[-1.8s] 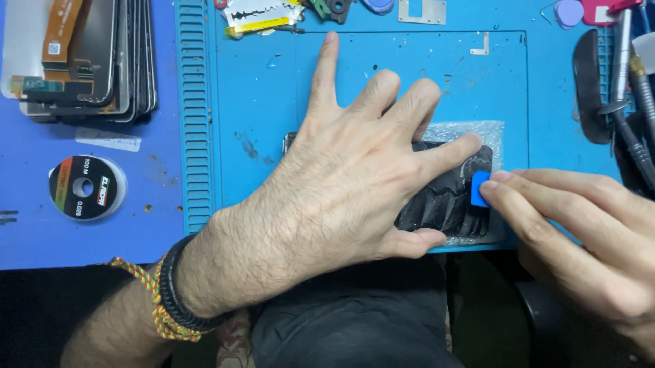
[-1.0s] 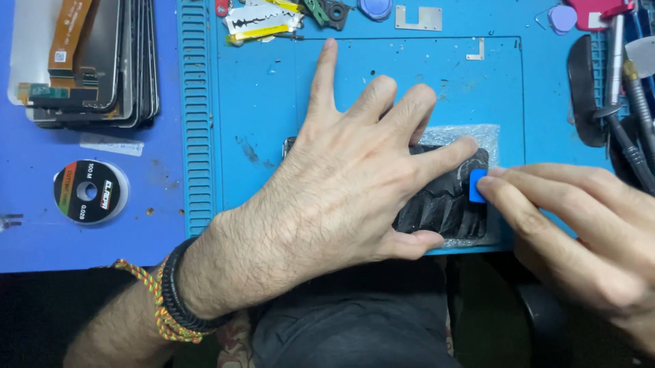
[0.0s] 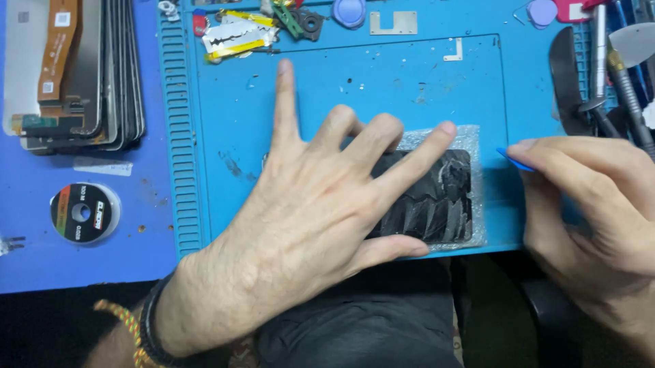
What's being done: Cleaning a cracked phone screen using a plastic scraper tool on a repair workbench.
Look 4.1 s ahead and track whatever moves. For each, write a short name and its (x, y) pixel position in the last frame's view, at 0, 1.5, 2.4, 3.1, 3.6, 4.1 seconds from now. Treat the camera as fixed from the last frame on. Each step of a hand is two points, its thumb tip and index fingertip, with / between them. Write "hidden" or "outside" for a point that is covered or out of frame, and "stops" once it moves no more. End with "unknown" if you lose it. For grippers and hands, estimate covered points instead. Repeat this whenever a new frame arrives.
cracked black phone screen: (383, 199) (379, 190) (376, 190) (373, 187) stops
blue plastic scraper: (518, 162) (452, 177) stops
left hand: (420, 251)/(446, 129) (420, 244)/(402, 144) (422, 242)/(431, 139) stops
right hand: (533, 169)/(524, 153) (487, 203)/(451, 166) (489, 214)/(455, 164) (497, 212)/(454, 164) stops

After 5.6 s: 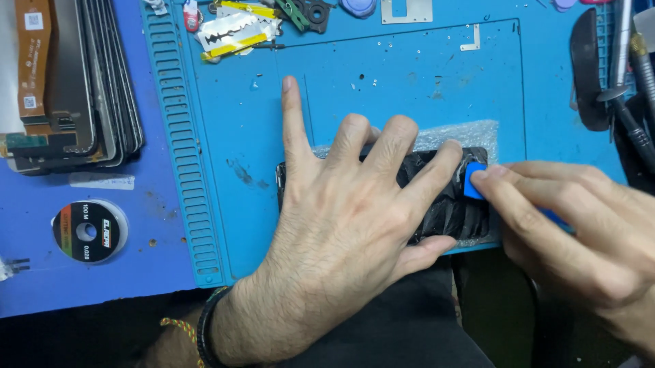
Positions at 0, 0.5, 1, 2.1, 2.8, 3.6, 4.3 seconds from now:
cracked black phone screen: (389, 200) (390, 198) (391, 199) (395, 200) (397, 198) (407, 198) (416, 230)
blue plastic scraper: (476, 181) (474, 181) (473, 188) (478, 178) (555, 156) (554, 151) (545, 155)
left hand: (441, 252)/(449, 147) (441, 250)/(449, 147) (441, 250)/(451, 147) (446, 249)/(454, 144) (456, 262)/(459, 143) (353, 282)/(342, 173) (377, 330)/(351, 248)
right hand: (513, 208)/(481, 171) (506, 206)/(476, 172) (501, 219)/(475, 176) (515, 223)/(483, 167) (559, 165)/(561, 148) (552, 161)/(566, 141) (544, 169)/(555, 151)

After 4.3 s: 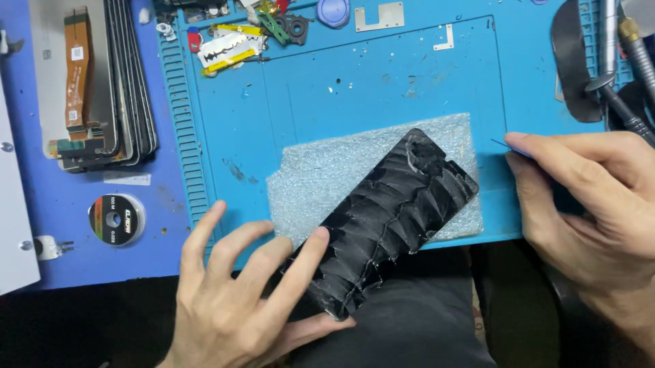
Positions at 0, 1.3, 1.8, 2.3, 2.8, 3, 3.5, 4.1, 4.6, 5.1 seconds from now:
cracked black phone screen: (385, 222) (374, 197) (362, 209) stops
blue plastic scraper: (514, 147) (427, 159) (411, 155) (408, 153) (402, 151) (405, 155) (407, 153) (411, 160) (409, 151) (409, 152)
left hand: (347, 315)/(320, 236) (405, 229)/(406, 186) (406, 235)/(396, 195) (405, 231)/(391, 204) (413, 220)/(394, 193) (415, 219)/(392, 194) (410, 223)/(389, 196) (415, 224)/(394, 194) stops
right hand: (516, 161)/(521, 142) (476, 206)/(426, 143) (463, 183)/(410, 141) (444, 175)/(403, 137) (432, 179)/(399, 136) (429, 185)/(400, 139) (437, 181)/(404, 137) (440, 199)/(407, 143) (438, 183)/(407, 135) (437, 180)/(405, 139)

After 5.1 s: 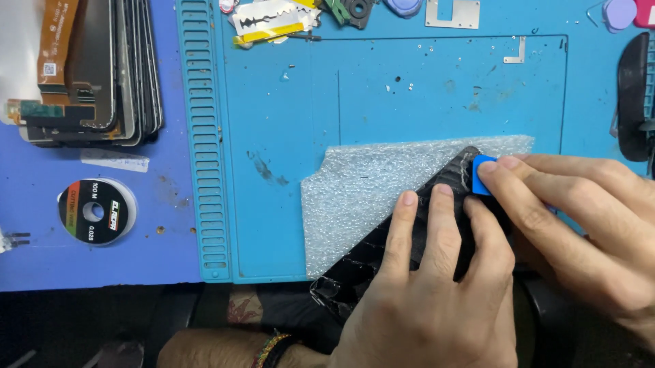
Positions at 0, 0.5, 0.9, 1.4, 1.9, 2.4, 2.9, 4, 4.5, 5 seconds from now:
blue plastic scraper: (483, 175) (492, 181) (487, 176) (489, 178) (489, 183) (495, 185) (493, 185) (495, 181) stops
right hand: (507, 208)/(490, 162) (517, 224)/(500, 167) (515, 214)/(492, 161) (516, 211)/(495, 164) (521, 217)/(499, 167) (531, 222)/(505, 171) (527, 222)/(502, 168) (542, 222)/(504, 170) (542, 220)/(500, 171) (537, 223)/(504, 167)

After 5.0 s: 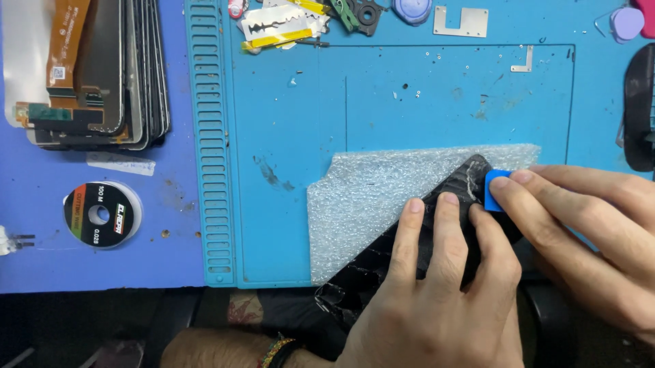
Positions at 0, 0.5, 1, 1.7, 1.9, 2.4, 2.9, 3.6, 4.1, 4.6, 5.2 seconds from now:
blue plastic scraper: (495, 190) (490, 187) (485, 184) (484, 182) (482, 184) (482, 183) (480, 180) (478, 182) stops
right hand: (537, 233)/(504, 178) (526, 226)/(495, 174) (515, 218)/(492, 170) (513, 220)/(490, 168) (510, 225)/(491, 171) (514, 223)/(489, 171) (506, 213)/(488, 165) (507, 214)/(485, 166) (506, 210)/(485, 169) (511, 220)/(486, 170) (509, 226)/(486, 173)

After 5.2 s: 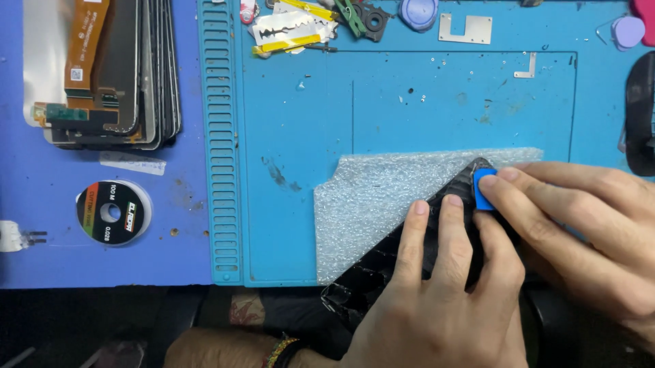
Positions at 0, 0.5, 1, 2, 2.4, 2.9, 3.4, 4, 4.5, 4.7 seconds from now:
blue plastic scraper: (484, 189) (486, 185) (485, 183) (475, 179) (483, 186) (481, 179) (486, 186) (481, 178) stops
left hand: (505, 277)/(470, 239) (510, 277)/(470, 241) (511, 279)/(482, 234) (509, 283)/(480, 237) (507, 276)/(475, 240) (509, 276)/(472, 240) (506, 272)/(469, 243) (503, 280)/(466, 237) (509, 277)/(470, 238) (508, 279)/(477, 243)
right hand: (512, 228)/(489, 176) (511, 221)/(495, 173) (508, 210)/(493, 167) (502, 214)/(480, 165) (513, 222)/(491, 172) (506, 210)/(486, 167) (516, 222)/(495, 172) (505, 205)/(489, 165) (510, 213)/(490, 168) (504, 208)/(488, 162)

